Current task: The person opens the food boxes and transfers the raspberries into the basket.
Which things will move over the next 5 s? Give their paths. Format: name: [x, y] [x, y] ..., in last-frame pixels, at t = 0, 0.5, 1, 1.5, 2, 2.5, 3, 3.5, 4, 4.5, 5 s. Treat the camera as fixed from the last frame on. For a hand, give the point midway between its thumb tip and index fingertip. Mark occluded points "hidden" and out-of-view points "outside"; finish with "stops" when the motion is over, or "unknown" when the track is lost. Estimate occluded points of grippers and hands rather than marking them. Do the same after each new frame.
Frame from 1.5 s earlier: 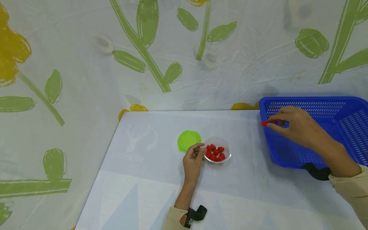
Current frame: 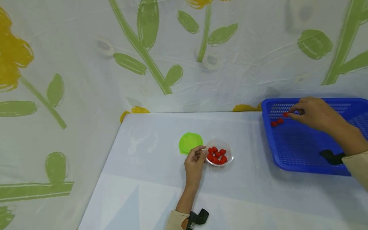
right hand: [290, 117] [292, 119] [291, 123] [289, 123] [288, 124] [288, 123] [273, 128] [251, 138] [230, 151] [221, 161] [222, 162]

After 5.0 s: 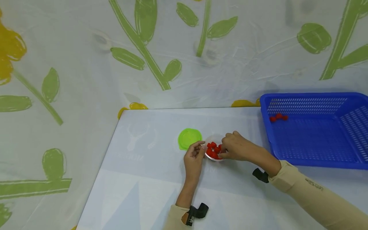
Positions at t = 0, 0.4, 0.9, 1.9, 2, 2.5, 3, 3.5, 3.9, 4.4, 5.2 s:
red raspberry: hidden hidden [221, 152] [244, 135] [249, 132] [275, 118] [290, 111] [293, 111] [294, 114] stops
right hand: [221, 158] [221, 157] [220, 157] [245, 137] [251, 134] [278, 119] [292, 110] [294, 109] [295, 114] [294, 115] [291, 113]

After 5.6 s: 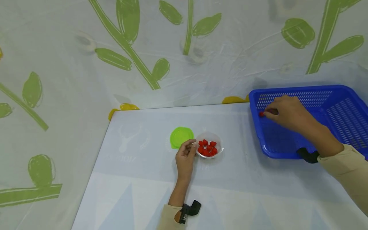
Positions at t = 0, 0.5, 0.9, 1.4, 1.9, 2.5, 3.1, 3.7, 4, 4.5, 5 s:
red raspberry: [209, 148] [209, 148] [209, 148] [209, 148] [209, 148] [208, 146] [218, 140] [266, 111] [281, 107] [288, 103] [290, 106]
right hand: [266, 115] [245, 132] [219, 148] [212, 149] [210, 149] [211, 147] [219, 142] [270, 116] [283, 107] [290, 102] [292, 106]

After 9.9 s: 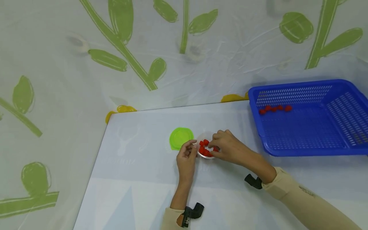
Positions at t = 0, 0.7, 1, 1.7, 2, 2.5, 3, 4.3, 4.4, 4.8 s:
red raspberry: [207, 153] [206, 151] [206, 150] [218, 140] [239, 129] [271, 109] [289, 99] [300, 101] stops
right hand: [209, 153] [208, 155] [209, 156] [219, 144] [242, 134] [275, 114] [292, 100] [302, 101] stops

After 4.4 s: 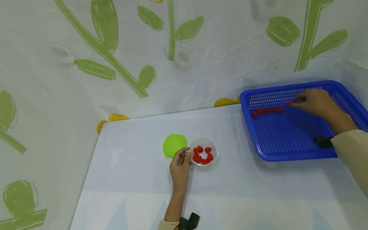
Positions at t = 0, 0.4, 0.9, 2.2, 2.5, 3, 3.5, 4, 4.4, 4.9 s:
right hand: [293, 104] [291, 105] [290, 106] [284, 101] [275, 105] [254, 121] [229, 138] [216, 146] [209, 150] [206, 151]

